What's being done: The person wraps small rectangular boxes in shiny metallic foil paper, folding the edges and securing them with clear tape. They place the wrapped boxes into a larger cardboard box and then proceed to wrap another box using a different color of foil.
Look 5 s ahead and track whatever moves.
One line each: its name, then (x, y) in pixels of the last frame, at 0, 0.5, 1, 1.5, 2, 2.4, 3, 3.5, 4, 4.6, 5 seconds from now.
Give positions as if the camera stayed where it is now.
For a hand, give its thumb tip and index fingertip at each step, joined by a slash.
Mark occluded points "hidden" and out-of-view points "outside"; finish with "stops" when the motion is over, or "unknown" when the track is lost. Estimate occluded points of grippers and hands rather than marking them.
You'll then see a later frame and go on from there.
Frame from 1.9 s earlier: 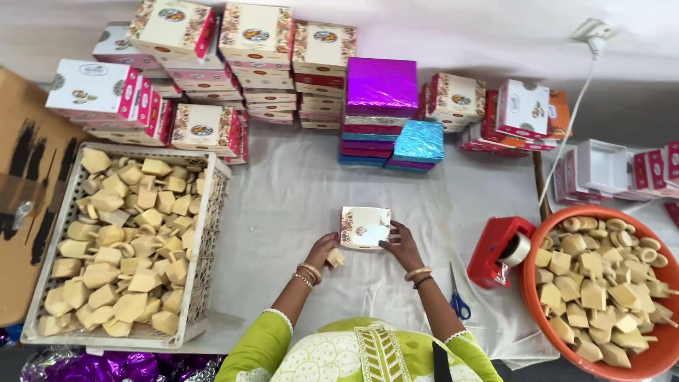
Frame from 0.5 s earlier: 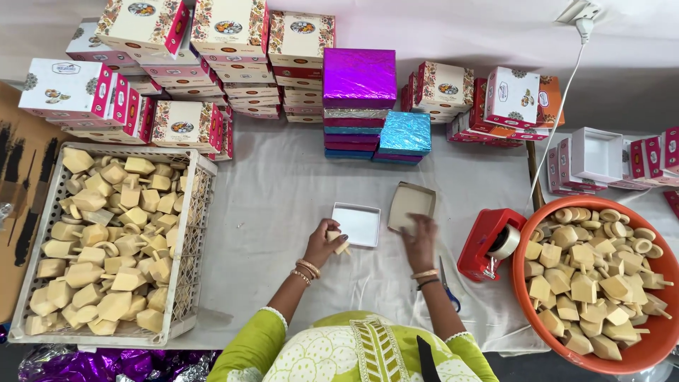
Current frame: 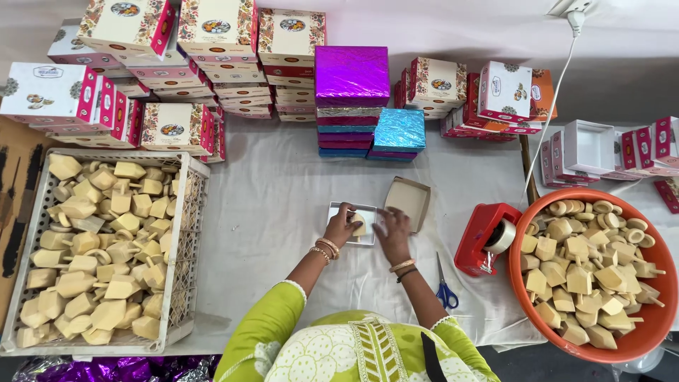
wooden dreidel top: (358, 224) (366, 226) (371, 224) (371, 217) stops
left hand: (361, 222)/(353, 210) (372, 249)/(366, 214) (370, 241)/(368, 210) (158, 195)/(137, 181) (151, 194)/(131, 179) (337, 224)/(327, 209) (349, 219)/(338, 203) (350, 222)/(335, 198) (252, 219)/(242, 214) (115, 243)/(90, 242) (158, 208)/(130, 205)
right hand: (374, 226)/(379, 209) (370, 251)/(383, 220) (369, 245)/(381, 221) (368, 241)/(382, 217) (372, 237)/(385, 216) (372, 238)/(385, 217) (370, 241)/(385, 218) (370, 240)/(383, 217) (373, 239)/(386, 217) (377, 235)/(390, 215) (379, 235)/(392, 215)

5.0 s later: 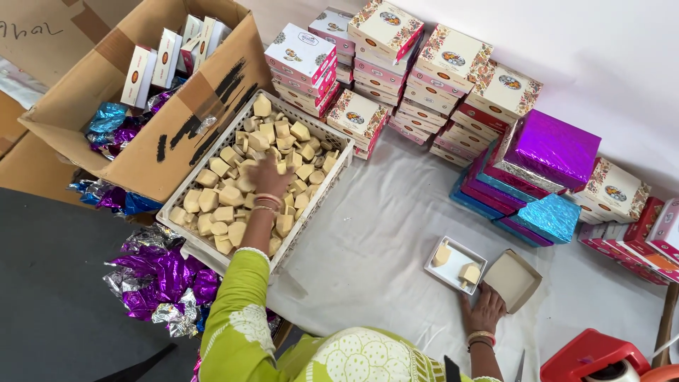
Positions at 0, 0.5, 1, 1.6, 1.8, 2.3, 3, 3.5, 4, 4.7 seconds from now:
round wooden top: hidden hidden hidden hidden hidden hidden hidden (327, 187) (453, 271) (459, 269)
left hand: (294, 169)/(277, 156) (318, 154)/(321, 144) (320, 152)/(323, 144) (315, 162)/(318, 163) (316, 162)/(318, 161) (287, 176)/(285, 177) (292, 179)/(277, 174) (329, 186)/(320, 184) (441, 260)/(440, 267) (452, 268)/(456, 265)
right hand: (461, 291)/(481, 280) (461, 292)/(480, 280) (461, 293)/(480, 282) (462, 292)/(482, 282) (464, 291)/(482, 283) (463, 291)/(482, 282) (460, 292)/(478, 282) (462, 295)/(478, 285) (456, 274)/(458, 261) (470, 276)/(469, 262)

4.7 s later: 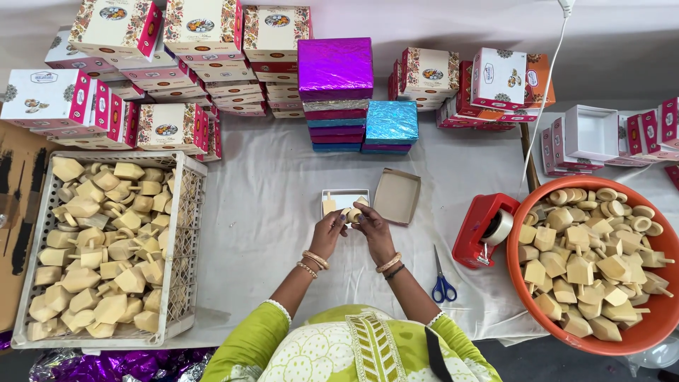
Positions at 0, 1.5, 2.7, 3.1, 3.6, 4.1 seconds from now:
cream floral box lid: (397, 196) (397, 196) (395, 194) (400, 195) (344, 211) (343, 212)
left hand: (345, 217)/(350, 211) (333, 231)/(333, 222) (330, 234)/(333, 218) (341, 223)/(340, 207) (330, 220)/(319, 203) (326, 220)/(319, 197)
right hand: (360, 216)/(355, 203) (350, 216)/(348, 200) (384, 218)/(390, 203) (416, 215)/(415, 209) (367, 217)/(370, 206) (366, 215)/(368, 198)

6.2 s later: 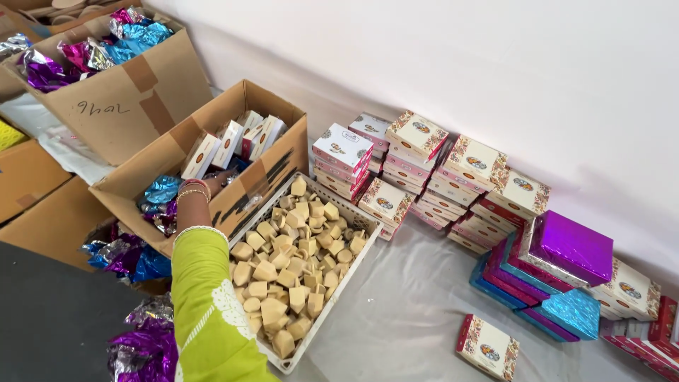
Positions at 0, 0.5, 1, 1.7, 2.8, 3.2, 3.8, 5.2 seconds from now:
purple and silver foil sheet: hidden (202, 156) (279, 174) (478, 344) (472, 357) (463, 369) (459, 363) (457, 380)
left hand: (230, 177)/(226, 174) (190, 158)/(193, 152) (269, 199)/(266, 183) (457, 359)/(460, 354) (435, 344)/(416, 307) (414, 336)/(417, 328) (408, 355)/(420, 328) (392, 376)/(405, 339)

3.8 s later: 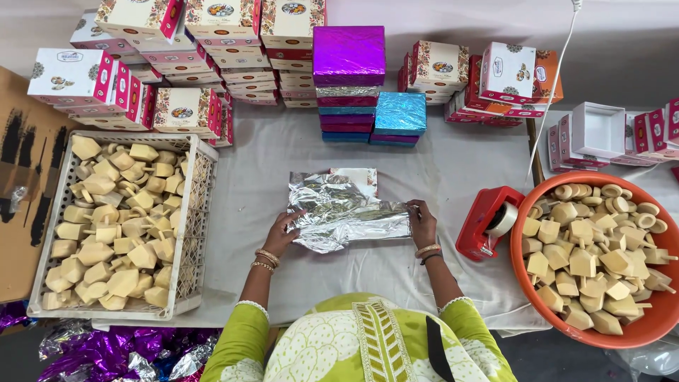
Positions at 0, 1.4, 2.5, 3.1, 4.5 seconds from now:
purple and silver foil sheet: (345, 215) (349, 229) (333, 230) (352, 219) (242, 208)
left hand: (301, 235)/(301, 207) (297, 258)/(294, 223) (361, 250)/(367, 232) (355, 260)/(361, 248) (231, 242)/(223, 237)
right hand: (410, 210)/(409, 202) (415, 231)/(411, 221) (389, 224)/(390, 207) (382, 209)/(366, 208) (306, 229)/(300, 221)

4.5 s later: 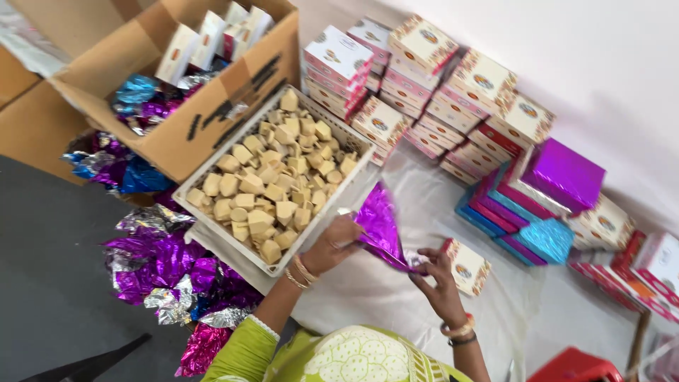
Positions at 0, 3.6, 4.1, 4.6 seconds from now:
blue and silver foil sheet: hidden (212, 34) (186, 35) (263, 118)
left hand: (363, 248)/(363, 241) (183, 9)/(178, 4) (175, 79)/(173, 67) (294, 178)/(300, 169)

